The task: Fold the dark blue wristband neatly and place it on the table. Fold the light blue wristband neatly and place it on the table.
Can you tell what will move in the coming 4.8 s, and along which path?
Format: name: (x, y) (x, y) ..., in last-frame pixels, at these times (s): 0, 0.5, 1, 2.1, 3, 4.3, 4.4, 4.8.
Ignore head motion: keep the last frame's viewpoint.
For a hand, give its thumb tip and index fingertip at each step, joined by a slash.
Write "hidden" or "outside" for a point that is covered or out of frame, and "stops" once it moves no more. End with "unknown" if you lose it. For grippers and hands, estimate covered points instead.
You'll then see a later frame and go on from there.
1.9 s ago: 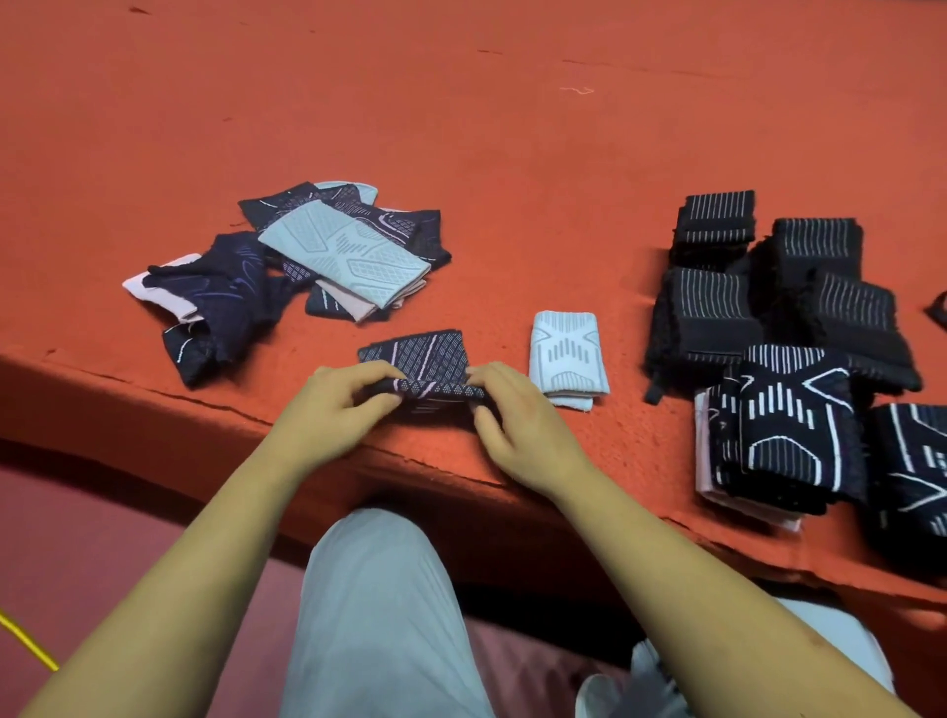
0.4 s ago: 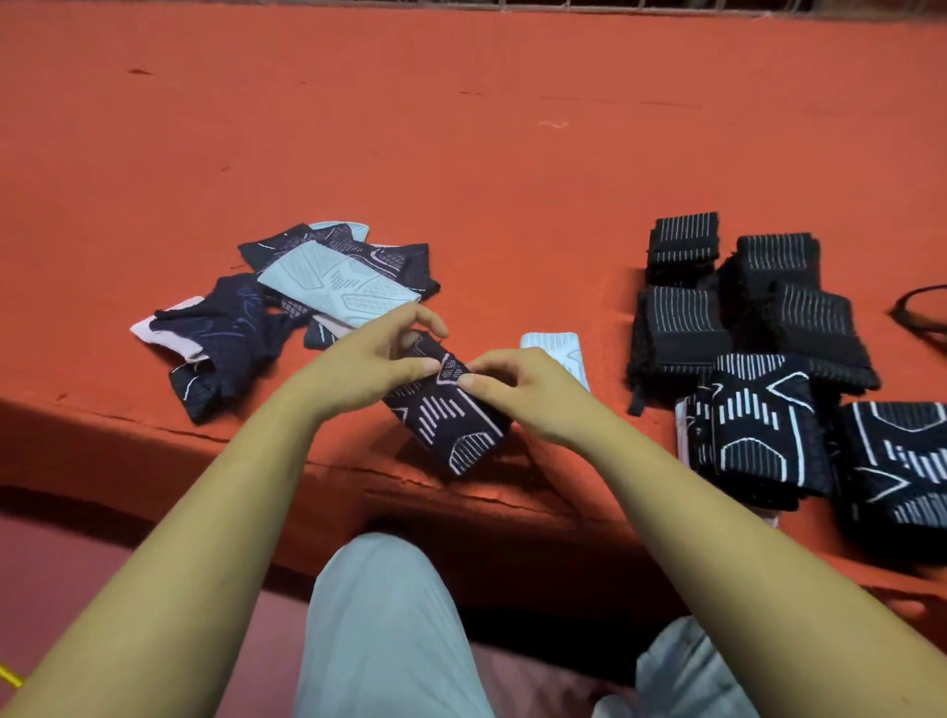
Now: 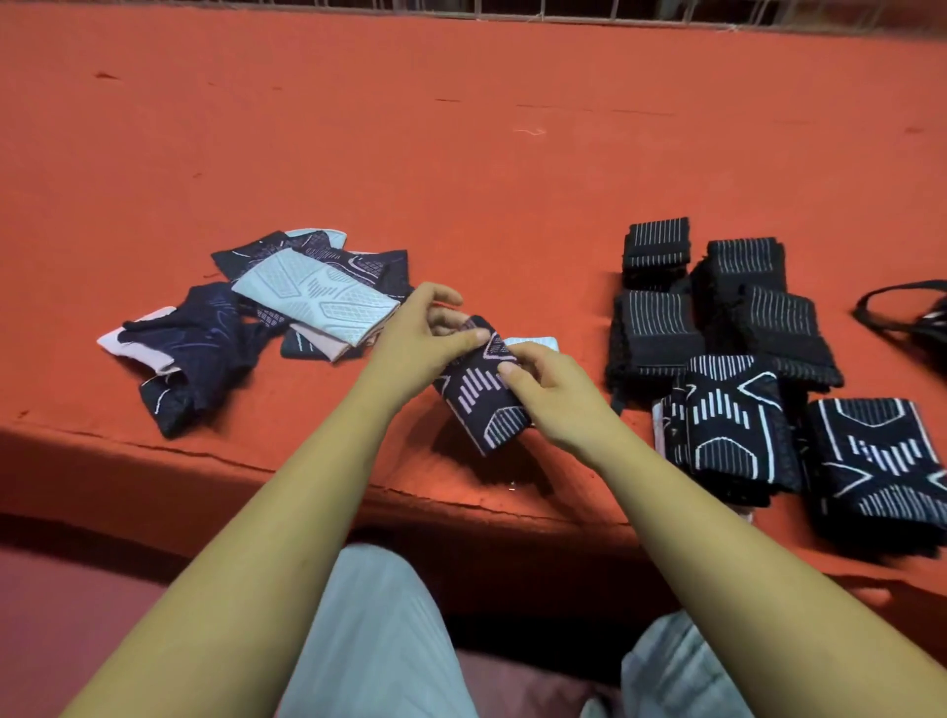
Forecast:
dark blue wristband with lilac pattern: (482, 388) (535, 368) (521, 365) (510, 368) stops
light blue wristband: (314, 293) (314, 293) (314, 293) (334, 355) (356, 423) (362, 416) (362, 416) (376, 444)
left hand: (484, 332)/(459, 306) (510, 368)/(489, 357) (464, 360)/(456, 352) (350, 380)/(360, 378) (332, 432)/(324, 453) (347, 468)/(351, 423) (349, 470)/(351, 424) (354, 457)/(353, 458)
right hand: (502, 364)/(487, 361) (561, 364)/(571, 360) (546, 354)/(562, 343) (421, 378)/(410, 367) (392, 424)/(404, 425) (406, 467)/(388, 435) (408, 463)/(389, 436) (414, 449)/(410, 447)

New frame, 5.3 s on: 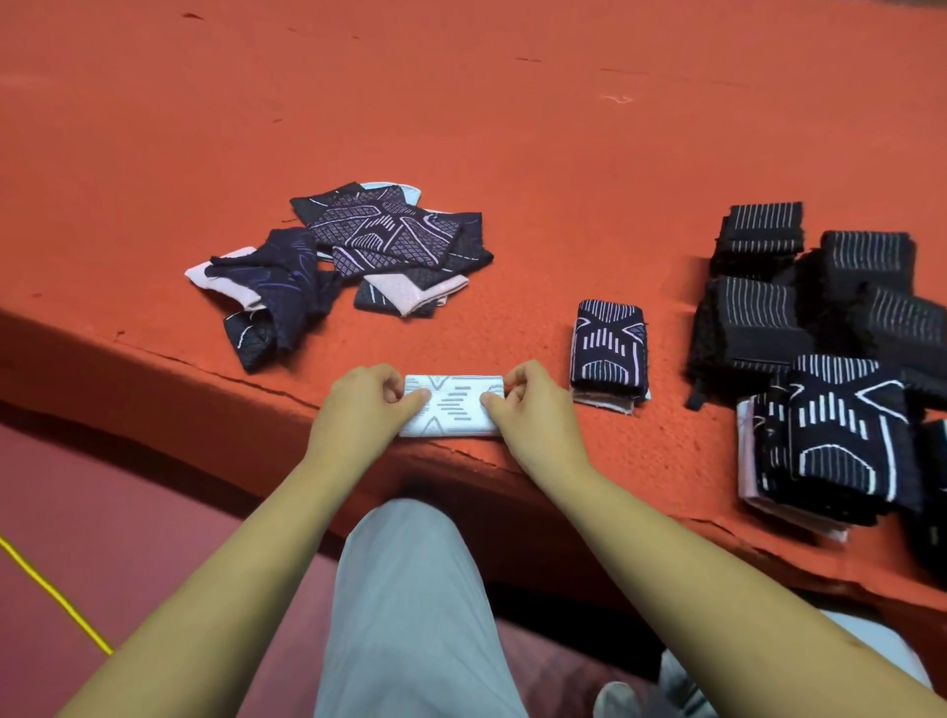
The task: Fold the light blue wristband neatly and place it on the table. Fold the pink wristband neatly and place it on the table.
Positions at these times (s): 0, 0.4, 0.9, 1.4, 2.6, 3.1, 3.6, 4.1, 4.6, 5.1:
light blue wristband: (453, 406) (461, 395) (513, 360) (610, 321) (613, 329) stops
pink wristband: (413, 290) (413, 290) (413, 290) (413, 290) (413, 290) (386, 268) (419, 301) (462, 323) (489, 365) (480, 373)
left hand: (423, 392)/(402, 399) (439, 376)/(417, 372) (521, 325)/(501, 306) (594, 324)/(567, 299) (395, 330)/(372, 303) (398, 323)/(366, 296) (405, 327)/(367, 293) (426, 342)/(455, 316) (467, 436)/(475, 420) (447, 437)/(456, 418)
right hand: (488, 396)/(503, 389) (493, 399)/(514, 392) (530, 379)/(539, 373) (632, 329)/(636, 339) (442, 330)/(451, 303) (402, 292)/(403, 292) (464, 355)/(469, 361) (490, 393)/(489, 393) (481, 433)/(481, 430) (519, 419)/(506, 413)

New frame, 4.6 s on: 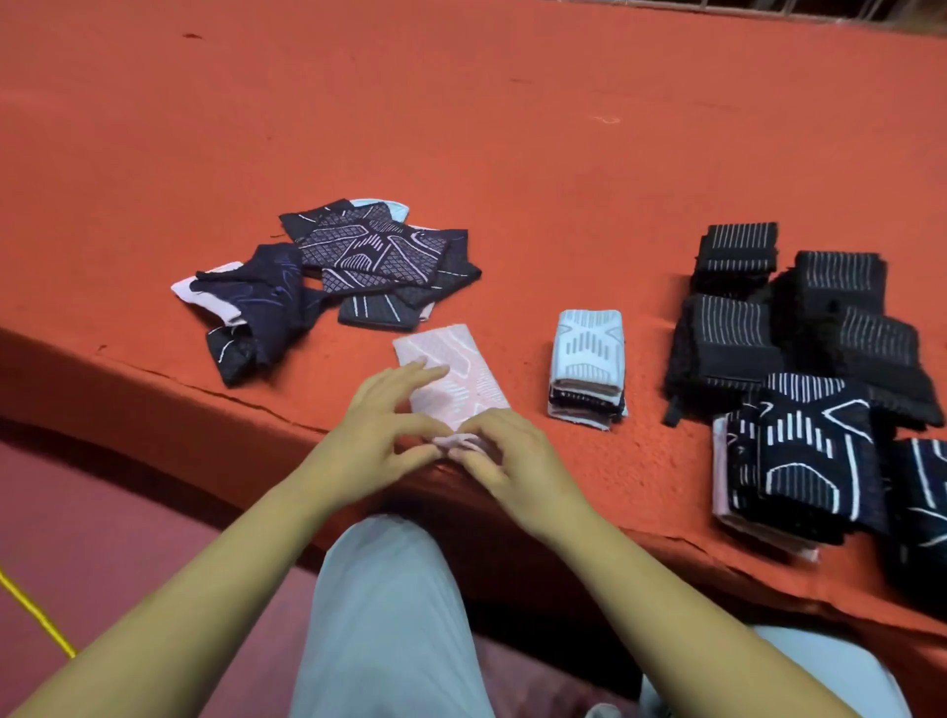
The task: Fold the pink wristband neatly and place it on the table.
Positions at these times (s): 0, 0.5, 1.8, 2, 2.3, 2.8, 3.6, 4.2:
pink wristband: (451, 382) (444, 390) (443, 387) (441, 384) (440, 385) (443, 410) (446, 394) (505, 368)
left hand: (440, 451)/(450, 435) (421, 452)/(431, 433) (416, 419)/(427, 409) (422, 423)/(429, 409) (438, 444)/(430, 397) (412, 413)/(412, 421) (436, 378)/(419, 381) (516, 334)/(506, 305)
right hand: (453, 448)/(454, 445) (492, 434)/(479, 428) (468, 444)/(479, 414) (477, 445)/(473, 403) (480, 428)/(472, 407) (477, 427)/(494, 402) (490, 425)/(484, 411) (530, 373)/(536, 382)

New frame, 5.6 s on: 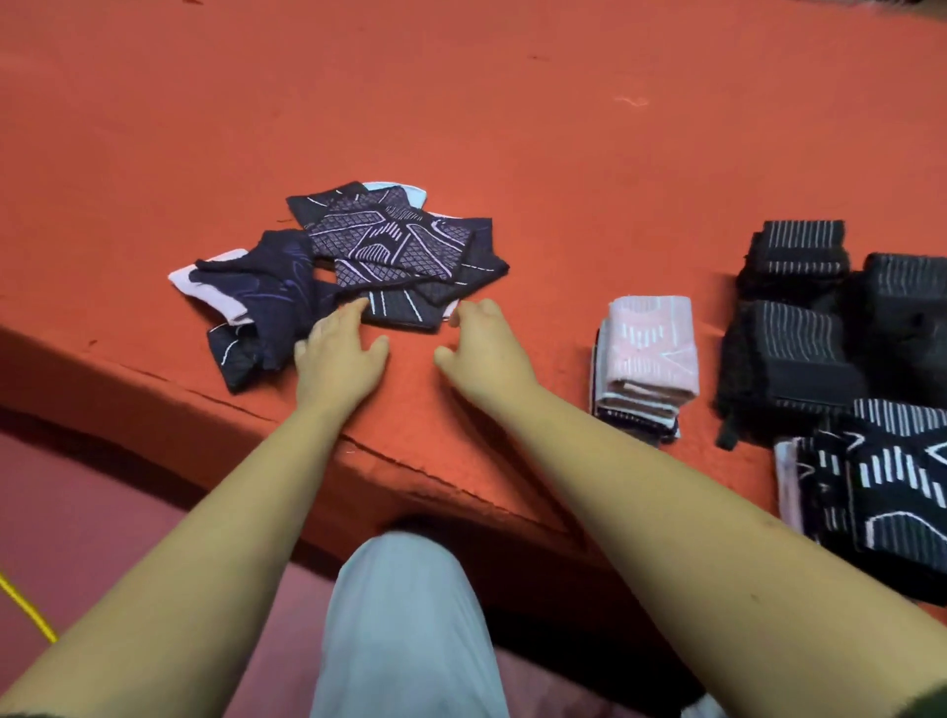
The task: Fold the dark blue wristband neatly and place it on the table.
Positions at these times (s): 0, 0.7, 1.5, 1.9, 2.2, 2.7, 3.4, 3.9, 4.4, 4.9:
dark wristband with white pattern: (402, 308) (414, 311) (451, 359) (445, 389) (443, 387) (441, 380) (447, 380) (457, 390) (456, 388) (476, 377)
left hand: (383, 339)/(361, 301) (393, 349)/(402, 308) (415, 386)/(412, 386) (413, 405)/(414, 401) (403, 389)/(382, 374) (400, 385)/(412, 372) (422, 425)/(428, 378) (417, 381)/(403, 383) (426, 371)/(389, 375) (463, 330)/(439, 306)
right hand: (440, 350)/(451, 322) (458, 323)/(450, 312) (475, 421)/(475, 393) (493, 397)/(493, 379) (487, 402)/(493, 401) (481, 419)/(476, 400) (489, 414)/(476, 395) (496, 402)/(515, 369) (498, 404)/(491, 392) (502, 364)/(524, 313)

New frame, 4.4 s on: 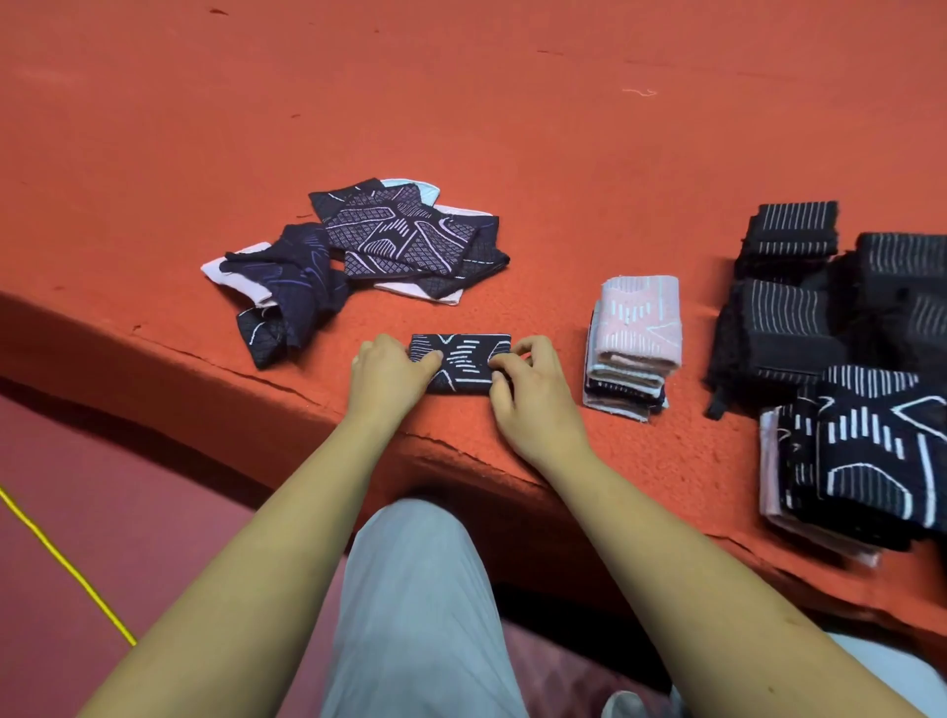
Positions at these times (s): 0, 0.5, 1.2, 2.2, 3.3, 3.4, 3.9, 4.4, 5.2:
dark wristband with white pattern: (460, 363) (472, 344) (652, 294) (656, 307) stops
large dark wristband with white pattern: (263, 336) (263, 336) (263, 336) (263, 336) (364, 331) (374, 333) (470, 358) (514, 396) (492, 321)
left hand: (434, 349)/(400, 354) (462, 304)/(440, 283) (631, 298)/(613, 277) (377, 285)/(380, 278) (418, 351)/(412, 349) (428, 351)/(419, 346) (471, 323)/(446, 318) (489, 389)/(492, 313) (454, 363)/(471, 340)
right hand: (499, 378)/(493, 368) (498, 336)/(519, 290) (679, 284)/(703, 289) (518, 299)/(515, 284) (421, 332)/(417, 347) (433, 340)/(423, 345) (502, 332)/(490, 349) (570, 353)/(533, 350) (534, 212)/(557, 208)

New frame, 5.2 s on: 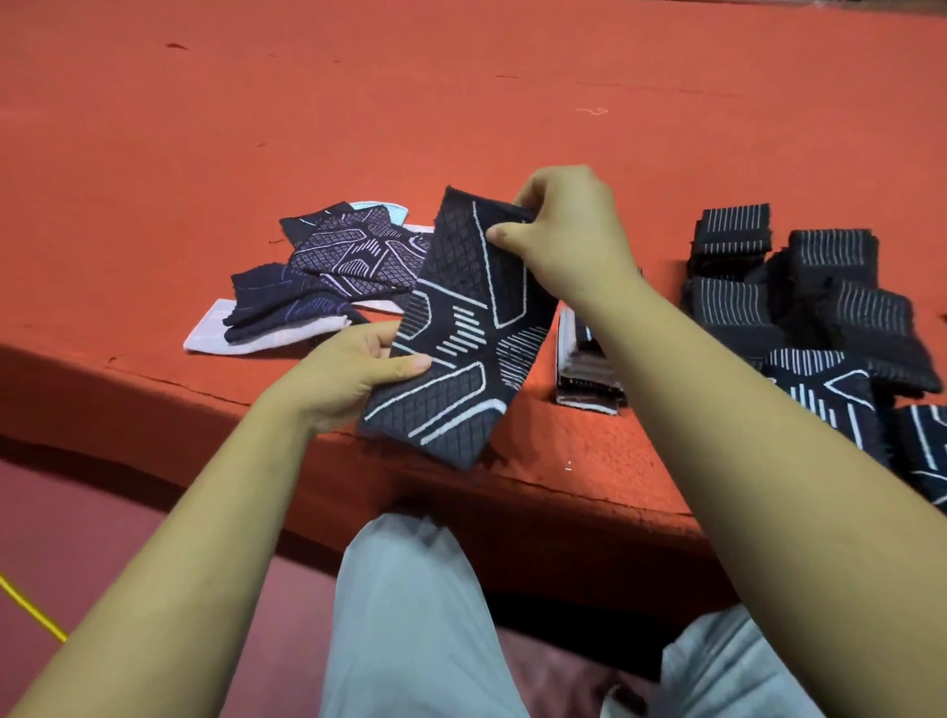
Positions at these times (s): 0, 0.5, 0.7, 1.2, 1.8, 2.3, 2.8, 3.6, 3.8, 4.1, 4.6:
large dark wristband with white pattern: (463, 329) (451, 380) (452, 380) (452, 383) (454, 395) (454, 393) (453, 389) (467, 412) (468, 414) (467, 412) (482, 387)
left hand: (430, 371)/(446, 348) (427, 430)/(437, 374) (432, 479)/(435, 424) (413, 425)/(431, 416) (421, 403)/(412, 408) (428, 407)/(418, 410) (444, 448)/(437, 398) (428, 389)/(413, 404) (424, 390)/(412, 408) (424, 389)/(408, 401) (470, 348)/(441, 345)
right hand: (494, 227)/(515, 222) (469, 471)/(474, 428) (481, 462)/(481, 436) (504, 437)/(498, 426) (502, 399)/(518, 400) (491, 442)/(497, 417) (498, 430)/(481, 392) (510, 404)/(535, 395) (518, 401)/(512, 410) (509, 408)/(506, 405) (521, 413)/(523, 409)

